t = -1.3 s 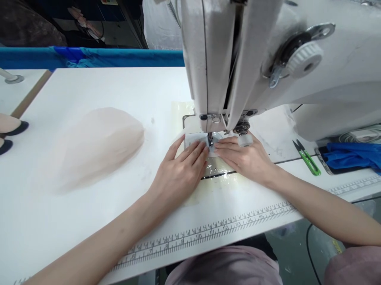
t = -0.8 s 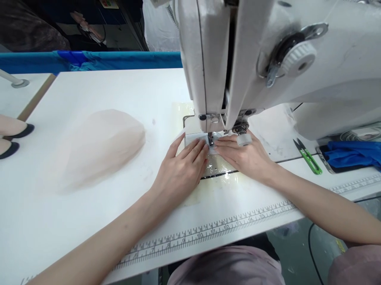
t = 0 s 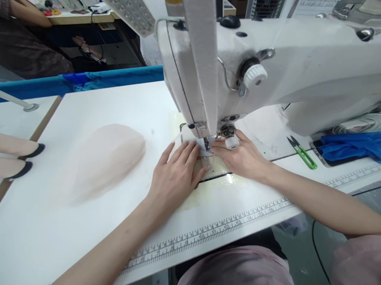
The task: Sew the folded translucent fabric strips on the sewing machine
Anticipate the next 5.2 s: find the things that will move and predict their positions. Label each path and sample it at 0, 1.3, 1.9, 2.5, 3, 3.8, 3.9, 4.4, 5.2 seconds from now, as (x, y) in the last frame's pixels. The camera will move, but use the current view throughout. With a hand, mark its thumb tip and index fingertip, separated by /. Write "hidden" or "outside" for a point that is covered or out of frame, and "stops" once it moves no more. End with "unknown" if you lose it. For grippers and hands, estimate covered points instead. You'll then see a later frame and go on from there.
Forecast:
translucent fabric piece: (206, 154) (210, 161) (210, 158) stops
left hand: (206, 166)/(201, 149) (212, 174)/(212, 155) (212, 173)/(213, 154) (204, 174)/(210, 171) (200, 170)/(212, 155) (205, 175)/(216, 163) (205, 178)/(216, 166) (205, 177)/(215, 163) (204, 174)/(212, 163)
right hand: (224, 150)/(212, 152) (217, 155)/(216, 151) (217, 157)/(215, 153) (211, 183)/(215, 164) (220, 164)/(214, 168) (222, 167)/(220, 174) (222, 167)/(220, 175) (223, 165)/(222, 175) (221, 162)/(213, 167)

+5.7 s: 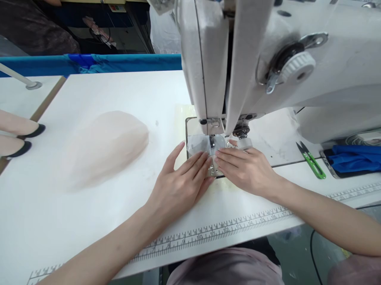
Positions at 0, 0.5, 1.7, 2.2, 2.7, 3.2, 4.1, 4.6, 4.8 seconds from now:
translucent fabric piece: (213, 152) (212, 152) (212, 169) (211, 173) (206, 176) (202, 177) (205, 180) (207, 178) (206, 177)
left hand: (212, 175)/(215, 160) (212, 168)/(215, 150) (204, 169)/(202, 162) (204, 164)/(206, 163) (210, 166)/(208, 169) (203, 167)/(185, 170) (210, 171)/(211, 169) (206, 171)/(208, 171) (207, 171)/(208, 171)
right hand: (224, 163)/(216, 162) (220, 158)/(216, 153) (222, 157)/(223, 154) (215, 176)/(214, 172) (217, 171)/(219, 169) (217, 176)/(219, 176) (215, 171)/(214, 167) (215, 169)/(216, 164) (216, 169)/(216, 168)

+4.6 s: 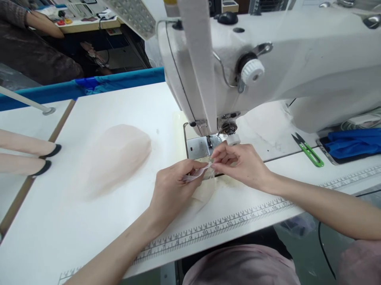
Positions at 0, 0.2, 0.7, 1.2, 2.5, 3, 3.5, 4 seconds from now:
left hand: (205, 169)/(206, 170) (205, 169)/(206, 170) (208, 169)/(209, 166) (204, 170)/(203, 171) (202, 169)/(201, 174) (202, 170)/(203, 174) (202, 173)/(204, 179) (205, 174)/(209, 174)
right hand: (212, 167)/(212, 163) (213, 167)/(212, 166) (214, 166)/(210, 169) (214, 166)/(212, 167) (213, 167)/(210, 165) (215, 168)/(210, 169) (216, 167)/(209, 172) (217, 168)/(211, 175)

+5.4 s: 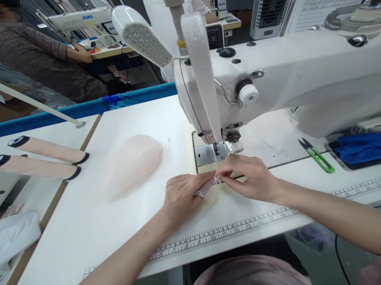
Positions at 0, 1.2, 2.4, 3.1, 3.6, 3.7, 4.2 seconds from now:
translucent fabric piece: (210, 186) (211, 186) (211, 186) (210, 187) (211, 191) stops
left hand: (209, 177)/(214, 178) (212, 179)/(210, 182) (211, 178)/(210, 183) (212, 179)/(211, 183) (213, 181)/(217, 178) (214, 182)/(218, 181) (216, 187)/(214, 190)
right hand: (224, 175)/(217, 179) (223, 175)/(217, 178) (222, 178)/(216, 178) (222, 178)/(216, 182) (226, 181)/(220, 189) (228, 186)/(223, 196) (220, 183)/(221, 185)

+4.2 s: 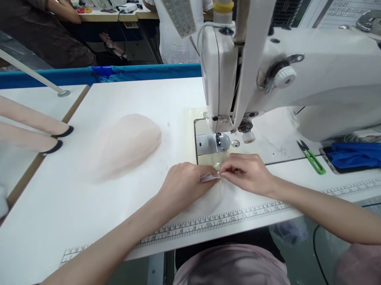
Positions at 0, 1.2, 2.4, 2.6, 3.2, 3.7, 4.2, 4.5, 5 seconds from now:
translucent fabric piece: (213, 182) (220, 164) (220, 160) (220, 160) (221, 159) (218, 159) (218, 153) (221, 156) (219, 153)
left hand: (216, 176)/(213, 179) (218, 164)/(226, 153) (218, 163)/(226, 150) (219, 163)/(226, 150) (218, 160)/(225, 149) (200, 160)/(211, 165) (218, 155)/(216, 162) (218, 168)/(220, 164) (217, 169)/(225, 160)
right hand: (222, 173)/(222, 175) (233, 154)/(226, 152) (233, 155)/(224, 150) (233, 155)/(225, 149) (233, 152)/(225, 149) (231, 151)/(226, 154) (229, 149)/(225, 151) (230, 155)/(229, 161) (231, 154)/(229, 161)

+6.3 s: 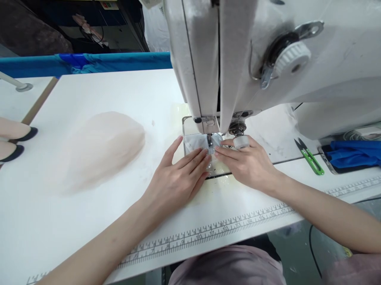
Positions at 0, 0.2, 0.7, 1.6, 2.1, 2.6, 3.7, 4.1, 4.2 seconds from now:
translucent fabric piece: (211, 150) (211, 150) (211, 150) (202, 160) (206, 157) (213, 156) (213, 153) stops
left hand: (207, 171)/(216, 158) (207, 170)/(216, 157) (208, 164)/(214, 152) (203, 164)/(199, 154) (190, 156)/(207, 150) (197, 162)/(212, 153) (197, 164)/(214, 152) (197, 165)/(216, 153) (199, 167)/(216, 156)
right hand: (229, 153)/(217, 155) (228, 152)/(218, 154) (227, 150)/(217, 150) (223, 158)/(210, 159) (220, 166)/(210, 161) (222, 155)/(220, 151) (220, 153)/(217, 147) (223, 154)/(215, 151) (227, 154)/(215, 151)

